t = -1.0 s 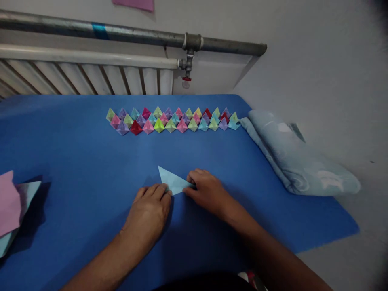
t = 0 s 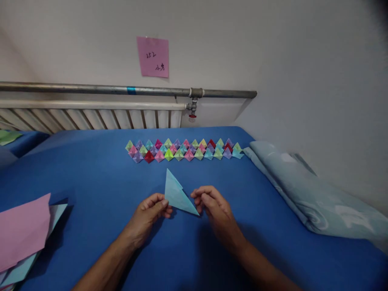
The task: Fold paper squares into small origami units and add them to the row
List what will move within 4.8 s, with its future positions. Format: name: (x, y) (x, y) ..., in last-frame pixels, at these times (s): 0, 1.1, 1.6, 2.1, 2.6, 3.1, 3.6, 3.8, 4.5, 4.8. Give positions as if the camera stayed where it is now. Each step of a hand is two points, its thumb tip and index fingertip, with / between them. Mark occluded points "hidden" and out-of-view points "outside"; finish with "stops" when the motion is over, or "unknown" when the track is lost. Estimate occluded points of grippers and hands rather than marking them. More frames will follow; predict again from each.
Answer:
light blue folded origami paper: (178, 196) (188, 210) (190, 215) (184, 215) (182, 216) (181, 211) (179, 212) (178, 213) (175, 220) (175, 221)
left hand: (170, 199)/(169, 204) (180, 212)/(176, 218) (185, 212)/(181, 211) (191, 221)/(183, 207) (176, 214)/(176, 198) (173, 206)/(173, 202) (174, 197)/(177, 196) (176, 203)/(175, 197) (174, 201)/(172, 209) (173, 202)/(171, 206)
right hand: (199, 195)/(194, 195) (190, 209)/(186, 190) (185, 213)/(184, 200) (183, 212)/(178, 193) (185, 207)/(179, 206) (189, 205)/(181, 198) (187, 207)/(177, 199) (185, 213)/(174, 198) (179, 210)/(183, 217) (181, 215)/(181, 215)

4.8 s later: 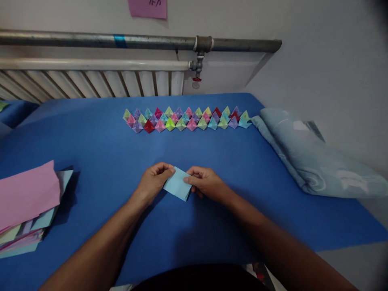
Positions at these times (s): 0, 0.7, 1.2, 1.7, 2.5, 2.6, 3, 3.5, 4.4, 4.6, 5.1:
left hand: (176, 167)/(174, 171) (169, 190)/(183, 185) (175, 189)/(177, 186) (172, 180)/(172, 183) (168, 179)/(178, 176) (169, 180)/(180, 181) (177, 196)/(180, 183) (176, 190)/(179, 184) (173, 182)/(173, 184) (173, 181)/(171, 185) (172, 180)/(169, 181)
right hand: (184, 179)/(184, 179) (192, 186)/(190, 184) (193, 184)/(188, 184) (191, 177)/(193, 183) (193, 178)/(195, 179) (194, 178)/(191, 176) (187, 193)/(183, 185) (184, 187)/(181, 184) (181, 182)/(181, 184) (180, 181)/(182, 183) (180, 180)/(179, 181)

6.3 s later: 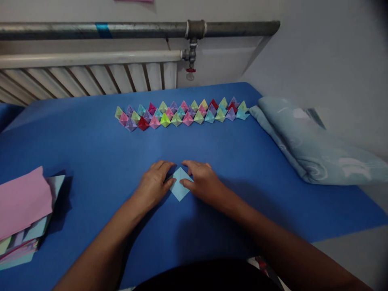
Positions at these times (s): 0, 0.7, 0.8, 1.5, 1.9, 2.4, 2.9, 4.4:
light blue folded origami paper: (179, 184) (177, 191) (175, 190) (182, 159) (182, 162) (180, 168) (181, 174) (181, 172)
left hand: (173, 177)/(177, 166) (174, 181)/(180, 171) (174, 179)/(177, 175) (181, 168)/(174, 166) (184, 170)/(181, 165) (173, 164)/(171, 173) (171, 174)/(175, 175) (174, 174)/(171, 178)
right hand: (182, 179)/(181, 163) (183, 182)/(178, 183) (182, 177)/(180, 176) (183, 162)/(180, 163) (183, 164)/(185, 171) (180, 169)/(181, 173) (187, 170)/(181, 173) (192, 171)/(193, 175)

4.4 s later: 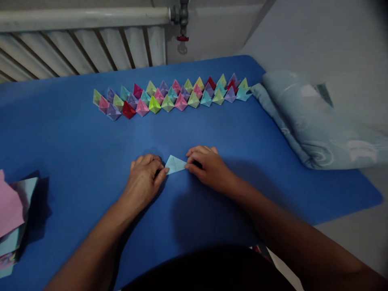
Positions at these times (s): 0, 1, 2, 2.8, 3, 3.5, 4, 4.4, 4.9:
left hand: (166, 168)/(164, 172) (167, 167)/(162, 173) (174, 170)/(179, 162) (168, 168)/(176, 161) (166, 168)/(176, 161) (168, 171)/(175, 161) (165, 170)/(175, 162) (177, 174)/(177, 167) (176, 170)/(175, 164)
right hand: (186, 163)/(188, 168) (187, 162)/(190, 167) (186, 161)/(188, 165) (182, 166)/(188, 165) (182, 165)/(188, 164) (176, 167)/(184, 161) (186, 164)/(185, 159) (187, 160)/(183, 162) (189, 154)/(186, 154)

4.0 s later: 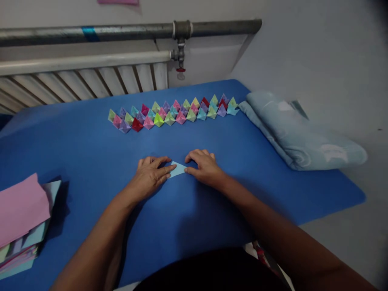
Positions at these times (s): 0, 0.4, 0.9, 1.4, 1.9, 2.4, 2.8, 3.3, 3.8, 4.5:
light blue folded origami paper: (177, 169) (179, 169) (179, 167) (179, 166) (174, 164) (169, 161) (172, 161) stops
left hand: (168, 173)/(177, 167) (178, 176)/(179, 171) (178, 172)/(177, 168) (176, 169)/(176, 167) (168, 165)/(170, 161) (165, 162)/(167, 165) (170, 164)/(171, 161) (170, 164)/(169, 157) (170, 162)/(168, 157) (167, 167)/(169, 163)
right hand: (186, 168)/(185, 164) (187, 164)/(184, 166) (188, 159)/(186, 159) (188, 159)/(188, 159) (182, 166)/(175, 159) (172, 171)/(175, 166) (176, 165)/(174, 163) (179, 164)/(174, 161) (180, 165)/(173, 161) (184, 161)/(175, 162)

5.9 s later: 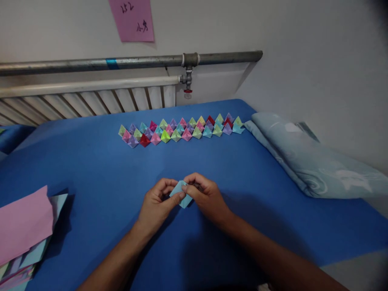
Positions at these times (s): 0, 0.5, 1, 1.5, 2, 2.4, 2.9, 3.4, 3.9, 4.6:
light blue folded origami paper: (182, 194) (182, 198) (184, 195) (185, 190) (183, 196) (181, 203) (181, 201) stops
left hand: (185, 191)/(181, 187) (186, 197)/(181, 183) (188, 196)/(184, 196) (188, 198)/(180, 203) (177, 194)/(169, 204) (176, 200)/(182, 205) (172, 209)/(178, 207) (176, 209)/(178, 204) (175, 204)/(181, 202) (178, 203)/(185, 195)
right hand: (183, 186)/(183, 188) (184, 177)/(185, 188) (181, 182)/(183, 189) (185, 177)/(186, 185) (181, 182)/(183, 189) (176, 188)/(178, 193) (192, 207)/(186, 207) (186, 208)/(182, 205) (188, 205)/(183, 204) (188, 201)/(185, 202)

